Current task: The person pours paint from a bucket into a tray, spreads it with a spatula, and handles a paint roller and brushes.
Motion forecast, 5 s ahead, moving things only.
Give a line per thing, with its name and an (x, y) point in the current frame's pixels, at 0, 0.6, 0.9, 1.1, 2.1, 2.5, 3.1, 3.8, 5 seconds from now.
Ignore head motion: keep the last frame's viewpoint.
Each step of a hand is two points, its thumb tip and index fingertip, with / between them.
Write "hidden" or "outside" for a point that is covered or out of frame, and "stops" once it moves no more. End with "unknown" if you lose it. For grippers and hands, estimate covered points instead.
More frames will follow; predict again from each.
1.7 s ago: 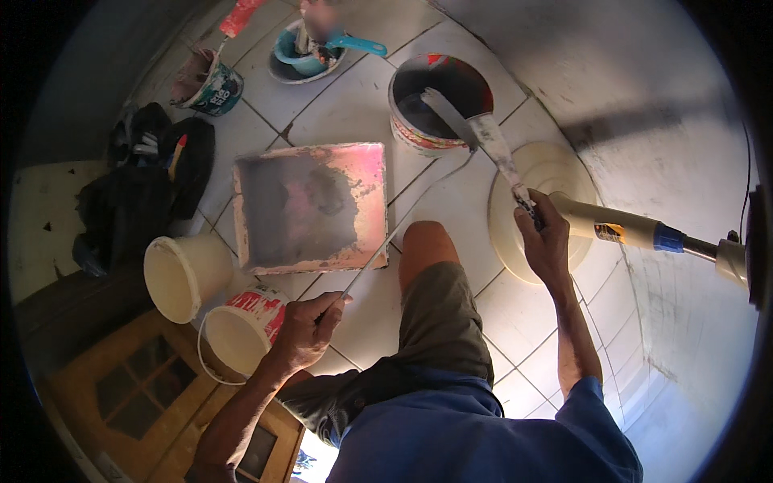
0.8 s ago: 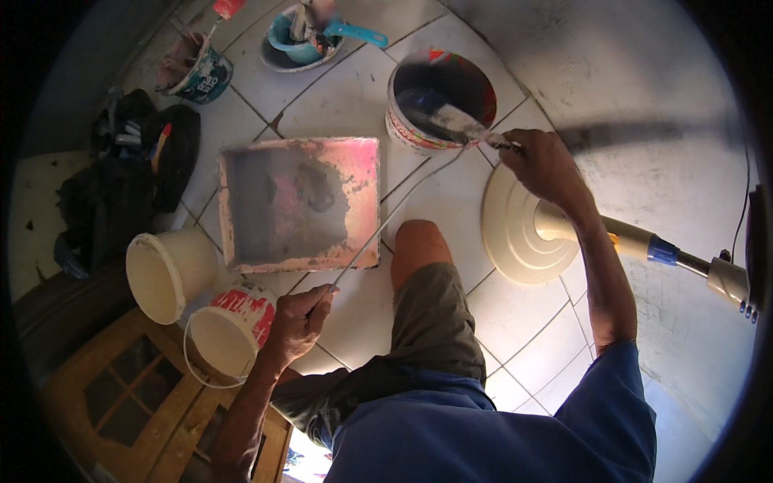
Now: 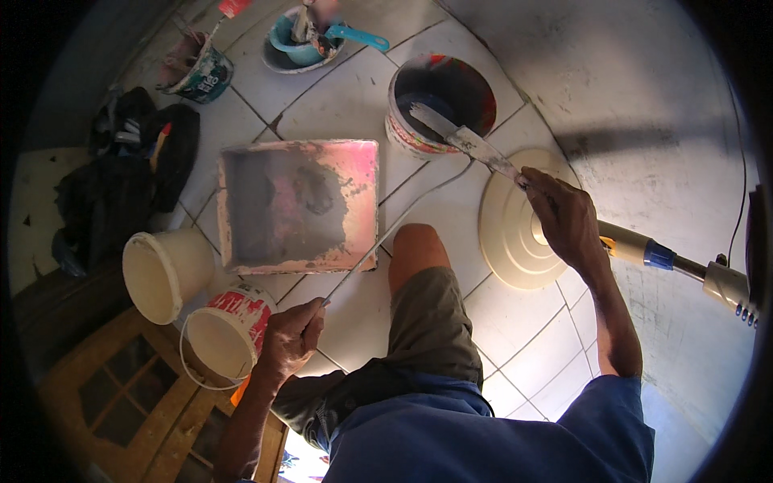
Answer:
paint-stained metal spatula: (493, 159) (488, 169) (486, 165) (483, 160) (504, 175) (497, 168) (468, 150) (487, 160) (485, 153)
left hand: (318, 315)/(324, 301) (326, 313)/(329, 296) (329, 311)/(331, 293) (328, 310)/(330, 292) (328, 306)/(330, 289) (330, 307)/(331, 290) (329, 304)/(330, 288) stops
right hand: (535, 189)/(530, 173) (523, 196)/(518, 181) (521, 188)/(517, 174) (516, 179)/(512, 168) (540, 205)/(532, 189) (526, 189)/(522, 173) (495, 162)/(488, 152) (520, 184)/(515, 173) (513, 167)/(508, 156)

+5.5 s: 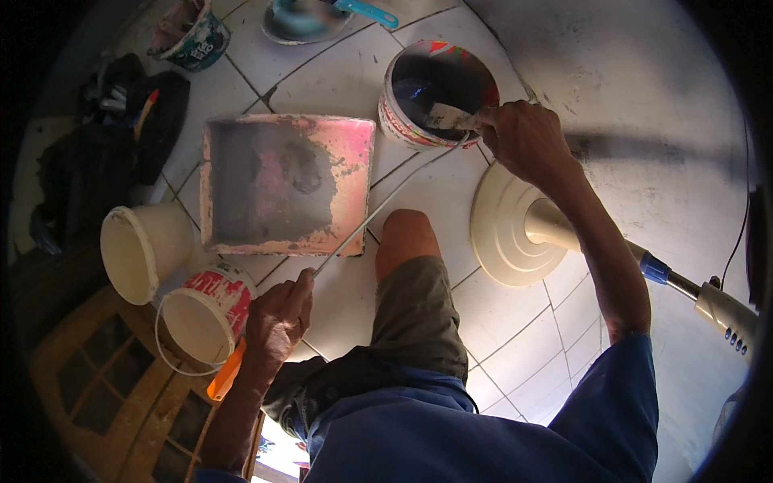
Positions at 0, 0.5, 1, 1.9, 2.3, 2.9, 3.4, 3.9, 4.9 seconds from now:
long paint roller with orange handle: (373, 215) (372, 210) (391, 225) (391, 205) (369, 200) (385, 206) (375, 208) (338, 236) (180, 288)
paint-stained metal spatula: (469, 122) (469, 118) (504, 108) (508, 112) (491, 116) (488, 119) (498, 129) (487, 115) (305, 265)
left hand: (307, 290)/(309, 271) (305, 289)/(305, 269) (320, 296)/(323, 274) (322, 284)/(322, 259) (304, 278)/(304, 251) (317, 282)/(317, 257) (315, 281)/(313, 258) (282, 355)/(278, 338) (190, 331)/(203, 318)
right hand: (491, 125)/(486, 119) (487, 123)/(490, 128) (527, 122)/(525, 116) (536, 130)/(528, 126) (517, 124)/(513, 125) (510, 135)/(497, 117) (528, 147)/(518, 132) (510, 139)/(507, 119) (329, 278)/(328, 260)

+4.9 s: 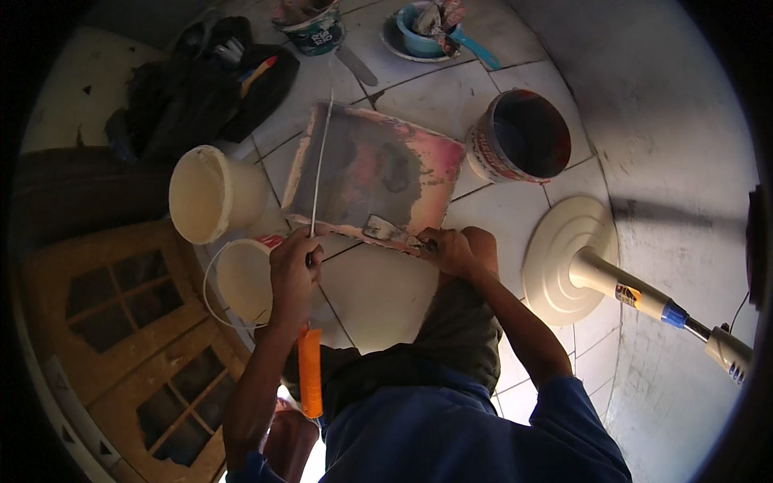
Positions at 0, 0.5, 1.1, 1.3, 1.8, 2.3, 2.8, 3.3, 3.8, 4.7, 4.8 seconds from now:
long paint roller with orange handle: (316, 199) (356, 208) (446, 258) (452, 252) (454, 248) (437, 253) (445, 269) (455, 258) (451, 245) (454, 234) (452, 237)
paint-stained metal spatula: (400, 235) (379, 250) (379, 250) (379, 250) (350, 253) (351, 261) (360, 266) stops
pink paint tray: (372, 178) (372, 178) (370, 182) (370, 185) (366, 190) stops
wooden paintbrush with red tip: (252, 78) (252, 78) (252, 78) (252, 78) (252, 78) (252, 78) (252, 78) (252, 78) (259, 80) (306, 77) (318, 83)
left hand: (310, 239)/(325, 234) (366, 213)/(378, 210) (340, 221)/(348, 228) (351, 215)/(354, 238) (320, 211)/(329, 238) (311, 220)/(328, 246) (318, 233)/(340, 255) (308, 246)/(298, 248) (241, 73)/(254, 73) (305, 52)/(308, 63) (315, 64)/(318, 77)
right hand: (420, 250)/(421, 236) (418, 354)/(414, 318) (499, 400)/(491, 379) (513, 375)/(502, 361) (516, 351)/(525, 341) (500, 355)/(511, 348) (508, 379)/(519, 370) (528, 355)/(545, 356) (522, 346)/(538, 347) (522, 323)/(530, 319) (520, 325)/(530, 323)

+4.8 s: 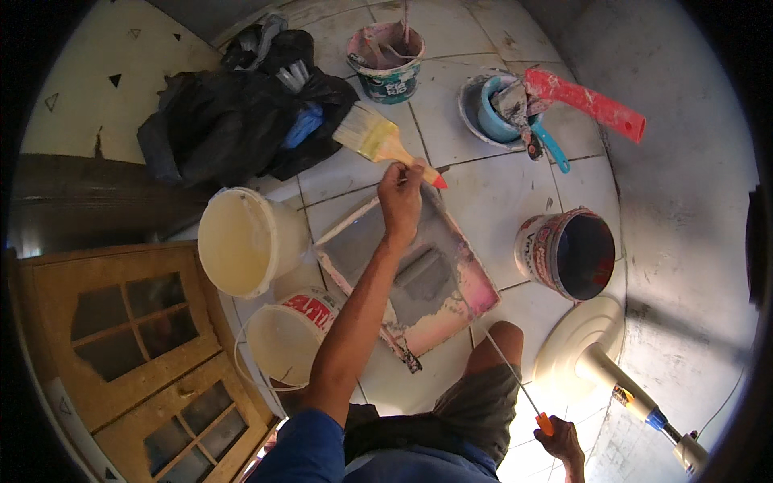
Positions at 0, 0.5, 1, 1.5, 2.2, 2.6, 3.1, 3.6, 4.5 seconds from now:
long paint roller with orange handle: (498, 348) (501, 368) (507, 373) (495, 380) (490, 389) stops
wooden paintbrush with red tip: (385, 144) (408, 245) (433, 260) (440, 271) (341, 360) (332, 413) (271, 375) (278, 359) (277, 355)
left hand: (417, 162)/(416, 177) (432, 289)/(419, 271) (461, 328)/(446, 266) (420, 340)/(418, 286) (315, 415)/(318, 375) (321, 453)/(310, 420) (267, 407)/(261, 395) (266, 387)/(259, 370) (380, 341)/(381, 335)
right hand: (538, 431)/(546, 428) (532, 441)/(537, 438) (534, 436)/(541, 428) (516, 449)/(522, 447) (512, 456)/(518, 450) (504, 459)/(512, 458) (504, 458)/(511, 451) (507, 458)/(510, 448) (521, 459)/(526, 447)

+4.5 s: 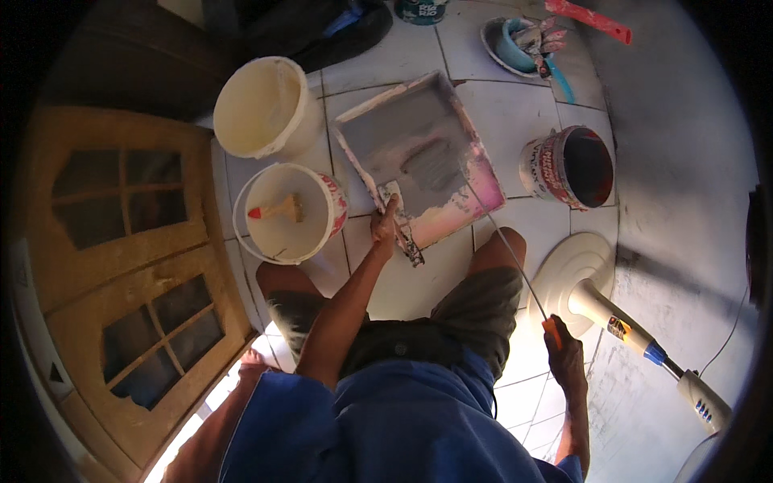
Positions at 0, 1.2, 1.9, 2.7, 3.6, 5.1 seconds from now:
long paint roller with orange handle: (507, 245) (527, 307) (571, 305) hidden hidden hidden
paint-stained metal spatula: (401, 228) (390, 247) (377, 262) outside hidden hidden
pink paint tray: (419, 164) (425, 170) (451, 166) outside outside outside
left hand: (393, 199)/(391, 202) (392, 220)/(385, 221) (384, 251)/(376, 244) unknown
right hand: (551, 334)/(554, 321) (543, 413)/(546, 402) (555, 433)/(563, 417) unknown

